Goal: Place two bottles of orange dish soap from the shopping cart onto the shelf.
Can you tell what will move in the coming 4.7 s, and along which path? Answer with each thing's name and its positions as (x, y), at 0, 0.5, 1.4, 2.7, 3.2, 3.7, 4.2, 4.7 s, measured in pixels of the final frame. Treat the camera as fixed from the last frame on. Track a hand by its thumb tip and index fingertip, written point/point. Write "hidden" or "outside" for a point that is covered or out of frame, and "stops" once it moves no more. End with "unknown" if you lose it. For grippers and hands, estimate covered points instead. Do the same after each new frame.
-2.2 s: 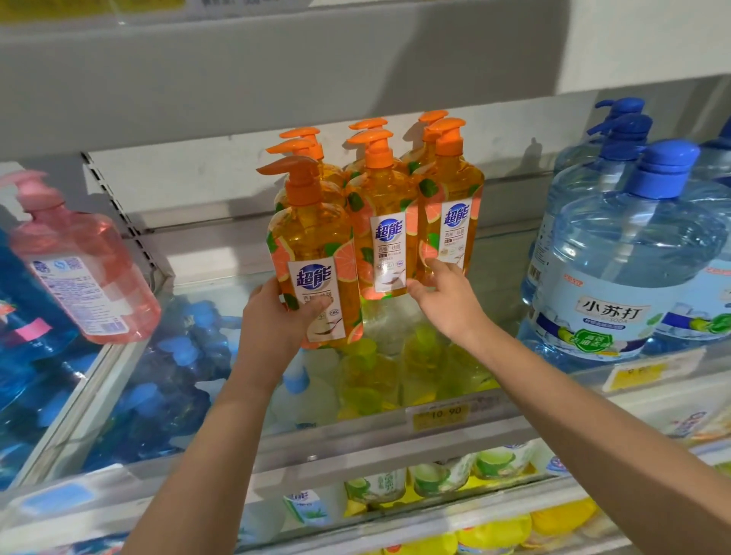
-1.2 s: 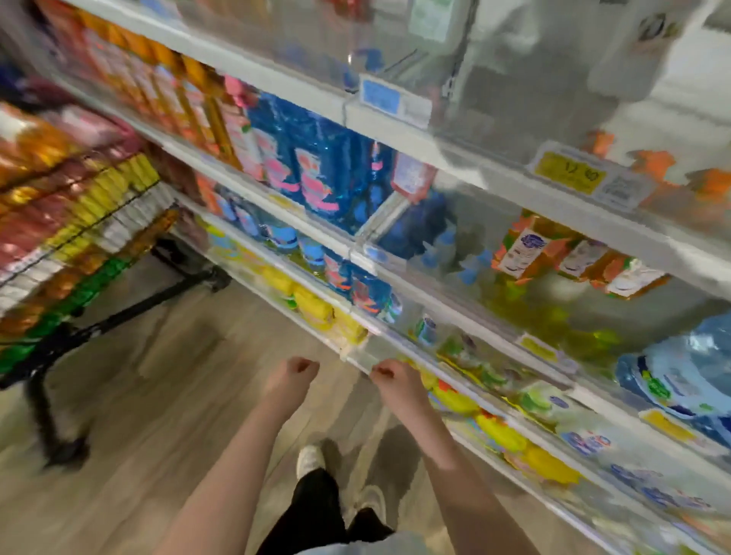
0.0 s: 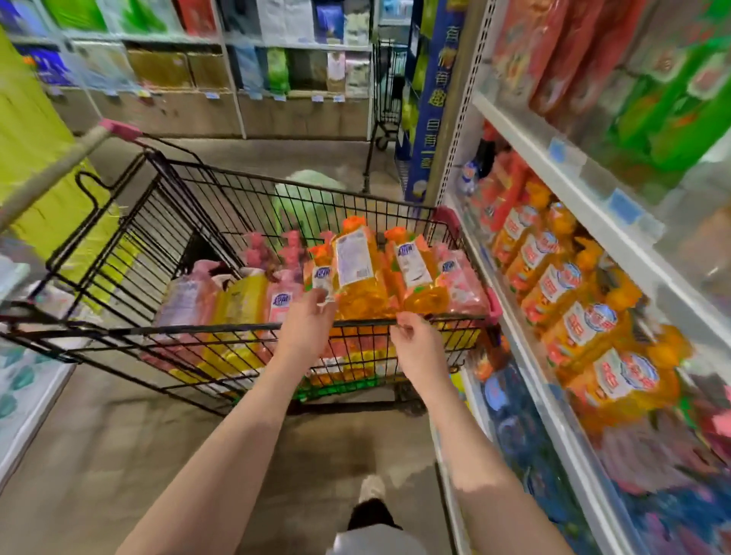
orange dish soap pump bottle: (321, 278) (321, 278) (321, 278) (329, 276) (329, 263) (361, 222) (404, 363) outside
orange dish soap pump bottle: (416, 272) (411, 263) (415, 276) (400, 239) (404, 244) (438, 256) (479, 454) outside
orange dish soap pump bottle: (358, 272) (362, 266) (284, 290) (287, 293) (287, 293) (287, 293) (287, 293) hidden
left hand: (334, 300)/(327, 292) (387, 249)/(336, 252) (304, 285)/(257, 279) (340, 257)/(322, 240) (342, 264)/(316, 232) (371, 239)/(343, 178) (421, 382)/(435, 297) outside
right hand: (395, 327)/(396, 316) (407, 274)/(421, 259) (394, 253)/(429, 258) (395, 225)/(398, 226) (399, 236)/(411, 227) (421, 252)/(457, 234) (461, 446)/(529, 431) outside

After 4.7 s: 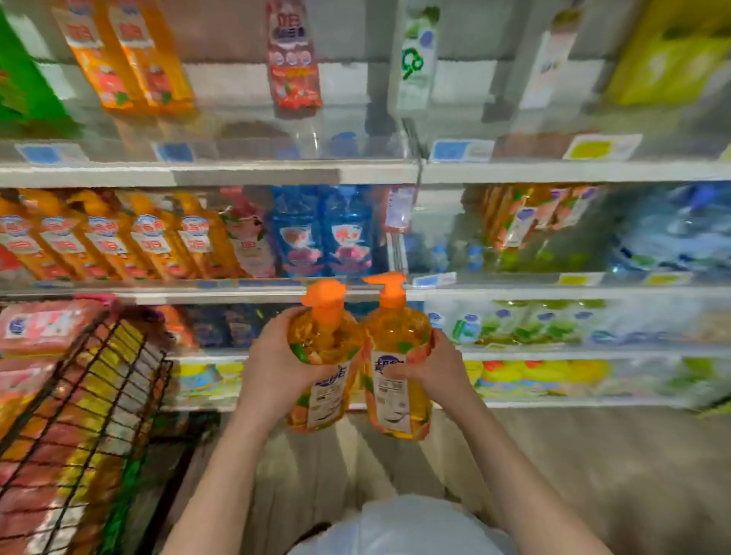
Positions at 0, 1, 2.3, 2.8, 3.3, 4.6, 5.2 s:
orange dish soap pump bottle: (323, 364) (622, 257) (536, 237) (541, 236) (573, 236) (604, 223) (602, 216)
orange dish soap pump bottle: (396, 366) (687, 262) (565, 224) (558, 212) (593, 183) (567, 214) (567, 213)
left hand: (340, 370)/(308, 306) (629, 282)/(619, 228) (542, 242)/(527, 203) (547, 239)/(529, 204) (582, 241)/(559, 204) (550, 223)/(566, 195) (571, 206)/(578, 182)
right hand: (381, 371)/(411, 337) (669, 286)/(689, 250) (560, 229)/(573, 212) (557, 218)/(570, 208) (603, 228)/(618, 206) (600, 228)/(639, 195) (591, 221)/(634, 192)

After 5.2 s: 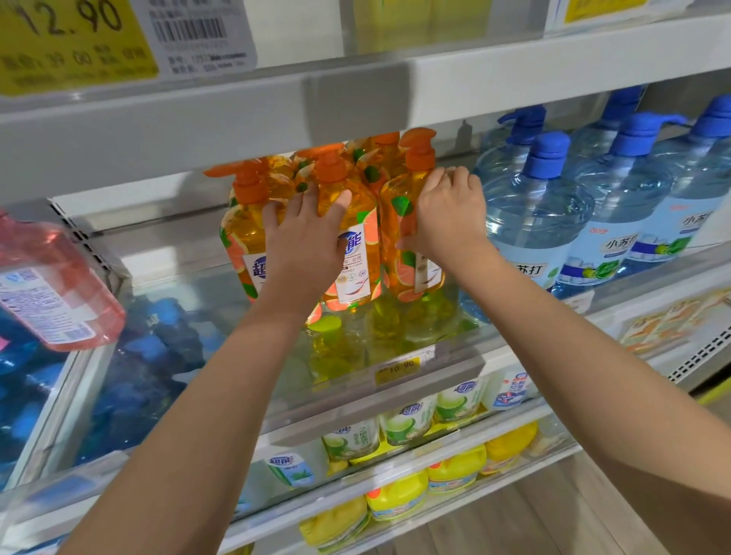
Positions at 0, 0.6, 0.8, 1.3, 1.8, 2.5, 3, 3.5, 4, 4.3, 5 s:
orange dish soap pump bottle: (411, 232) (397, 221) (398, 221) (414, 219) stops
left hand: (345, 228)/(342, 181) (347, 234)/(342, 183) (346, 242)/(343, 187) (289, 405)/(287, 382) outside unknown
right hand: (397, 244)/(445, 178) (390, 234)/(419, 173) (396, 239)/(420, 178) (354, 388)/(351, 378) outside unknown

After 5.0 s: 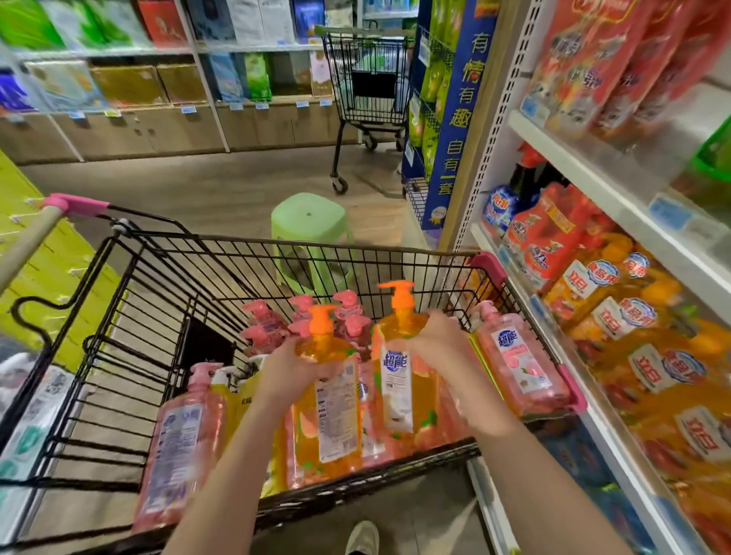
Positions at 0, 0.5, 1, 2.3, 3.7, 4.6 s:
orange dish soap pump bottle: (324, 406) (400, 460) outside hidden hidden hidden
orange dish soap pump bottle: (405, 378) (564, 486) outside hidden hidden hidden
left hand: (342, 366)/(307, 340) (434, 463)/(377, 357) outside unknown
right hand: (384, 345)/(415, 325) (533, 464)/(570, 404) outside unknown

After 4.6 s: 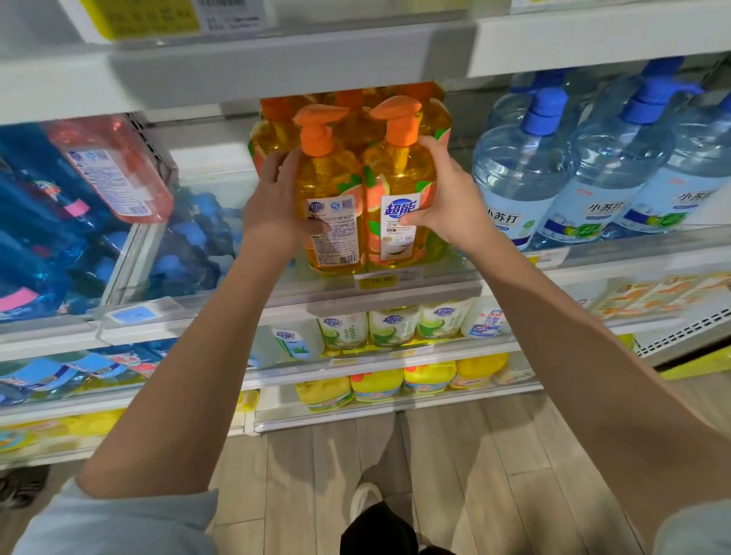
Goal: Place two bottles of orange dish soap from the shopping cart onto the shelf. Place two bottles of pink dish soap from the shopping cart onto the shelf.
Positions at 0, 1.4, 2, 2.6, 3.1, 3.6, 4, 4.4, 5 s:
left hand: (325, 223)/(297, 145) outside outside unknown
right hand: (395, 219)/(416, 141) (111, 510)/(118, 531) outside outside outside outside outside outside outside

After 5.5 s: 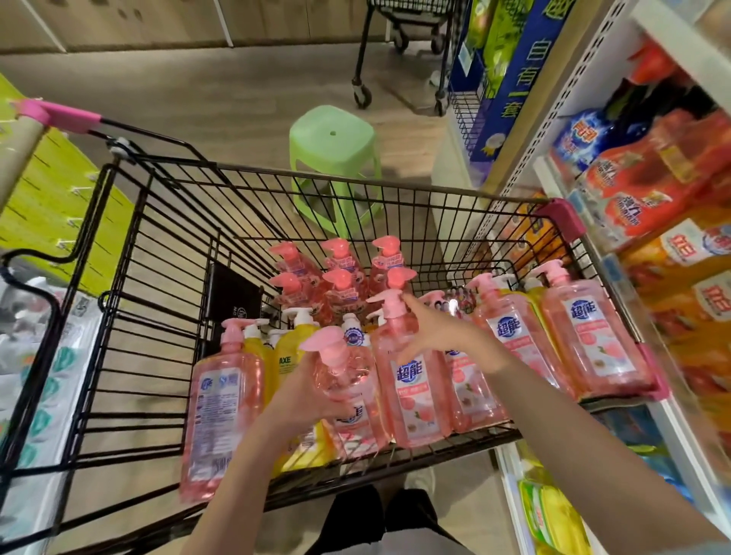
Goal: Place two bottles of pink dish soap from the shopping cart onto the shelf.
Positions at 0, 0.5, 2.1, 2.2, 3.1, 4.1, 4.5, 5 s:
pink dish soap pump bottle: (346, 398) (347, 399) hidden outside outside outside outside outside
pink dish soap pump bottle: (410, 378) (411, 387) outside outside outside outside outside outside
right hand: (396, 365)/(403, 292) (419, 407)/(408, 334) outside outside outside unknown

